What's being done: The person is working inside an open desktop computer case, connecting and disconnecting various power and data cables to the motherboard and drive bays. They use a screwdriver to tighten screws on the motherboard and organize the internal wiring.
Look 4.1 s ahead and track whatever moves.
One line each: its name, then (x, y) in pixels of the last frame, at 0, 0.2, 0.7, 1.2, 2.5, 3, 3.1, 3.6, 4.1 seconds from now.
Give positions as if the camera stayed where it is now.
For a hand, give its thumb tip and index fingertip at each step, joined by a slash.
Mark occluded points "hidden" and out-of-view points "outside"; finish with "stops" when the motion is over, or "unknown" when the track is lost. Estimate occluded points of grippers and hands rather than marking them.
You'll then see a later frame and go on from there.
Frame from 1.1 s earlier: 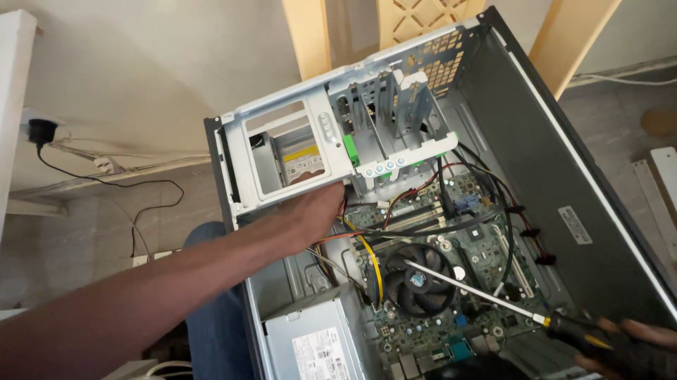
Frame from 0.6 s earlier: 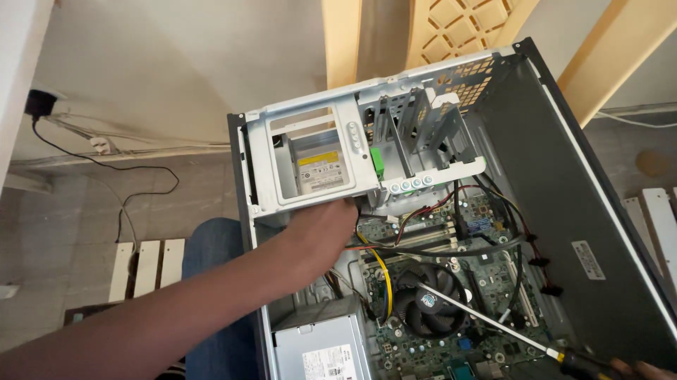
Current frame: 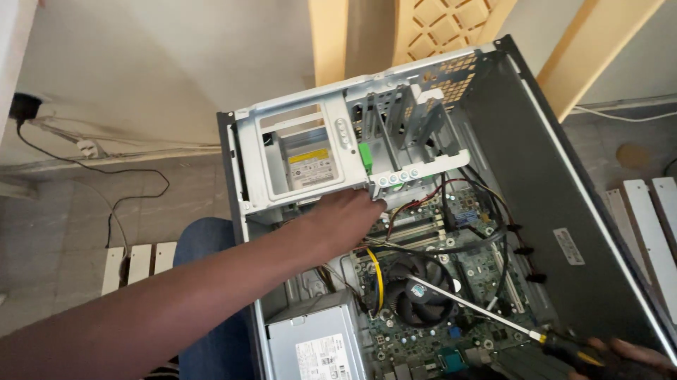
long screwdriver with black and yellow handle: (537, 337) (524, 334) (546, 337) (529, 350) hidden hidden hidden (485, 373) (346, 349)
left hand: (351, 222)/(371, 213) (335, 217)/(368, 210) (349, 221)/(359, 222) (358, 213)/(357, 220) (319, 285)/(325, 273) (288, 262)/(300, 240) (279, 262)/(294, 245) (312, 329)/(331, 300) (230, 293)/(280, 311)
right hand: (613, 339)/(578, 356) (600, 339)/(579, 338) outside/(613, 346) outside unknown

